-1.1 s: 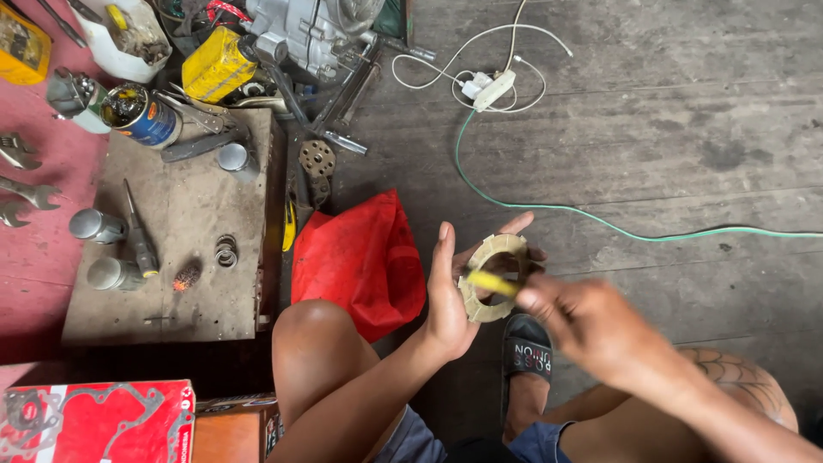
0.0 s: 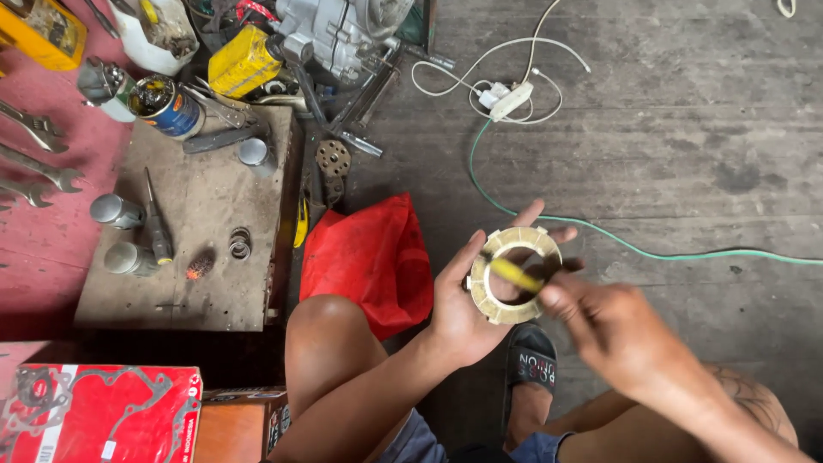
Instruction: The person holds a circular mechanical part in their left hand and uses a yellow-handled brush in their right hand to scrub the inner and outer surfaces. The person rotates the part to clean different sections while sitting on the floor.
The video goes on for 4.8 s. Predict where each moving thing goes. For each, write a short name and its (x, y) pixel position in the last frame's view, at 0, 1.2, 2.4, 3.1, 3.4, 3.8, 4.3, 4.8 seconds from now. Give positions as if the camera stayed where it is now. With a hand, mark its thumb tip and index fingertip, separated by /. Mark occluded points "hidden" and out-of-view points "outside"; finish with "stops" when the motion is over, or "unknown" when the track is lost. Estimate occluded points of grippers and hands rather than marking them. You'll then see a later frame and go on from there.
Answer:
tan clutch friction plate ring: (514, 275) (501, 306) (397, 275) (353, 259) (371, 257) (382, 260) (400, 289) (423, 335)
yellow-handled brush: (518, 275) (555, 257) (425, 248) (390, 235) (392, 221) (394, 267) (421, 287) (442, 310)
left hand: (483, 233)/(542, 204) (469, 257)/(524, 221) (347, 248)/(415, 183) (292, 238)/(361, 179) (321, 242)/(372, 186) (334, 246)/(388, 190) (345, 268)/(415, 203) (366, 305)/(447, 239)
right hand: (546, 297)/(559, 325) (585, 284)/(599, 329) (453, 276)/(465, 333) (406, 240)/(425, 311) (406, 228)/(425, 298) (413, 275)/(444, 314) (444, 309)/(472, 347) (470, 339)/(498, 376)

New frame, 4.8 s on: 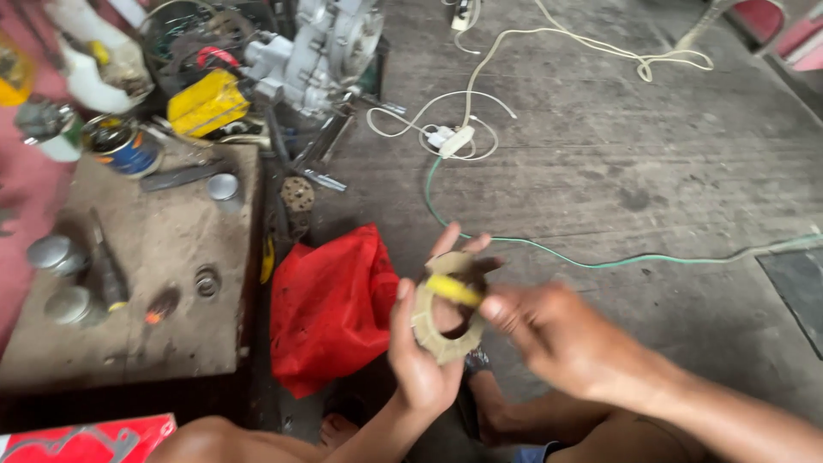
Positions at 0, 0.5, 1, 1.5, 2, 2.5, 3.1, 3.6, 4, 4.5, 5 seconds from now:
yellow-handled brush: (457, 291) (456, 292) (458, 273) (454, 279) (456, 275) (456, 272) (451, 289) (447, 295) (456, 270) (458, 273) (453, 286)
left hand: (402, 284)/(457, 230) (412, 280)/(455, 239) (411, 277)/(453, 246) (414, 274)/(453, 244) (408, 283)/(446, 252) (400, 280)/(447, 249) (398, 280)/(449, 249) (399, 280)/(452, 250) (398, 279)/(448, 249) stops
right hand: (485, 308)/(508, 340) (486, 301)/(503, 326) (484, 281)/(497, 305) (481, 286)/(503, 306) (484, 282)/(503, 302) (484, 279)/(496, 303) (479, 296)/(498, 319) (477, 304)/(488, 321) (485, 274)/(501, 300) (487, 278)/(503, 300) (483, 290)/(499, 311)

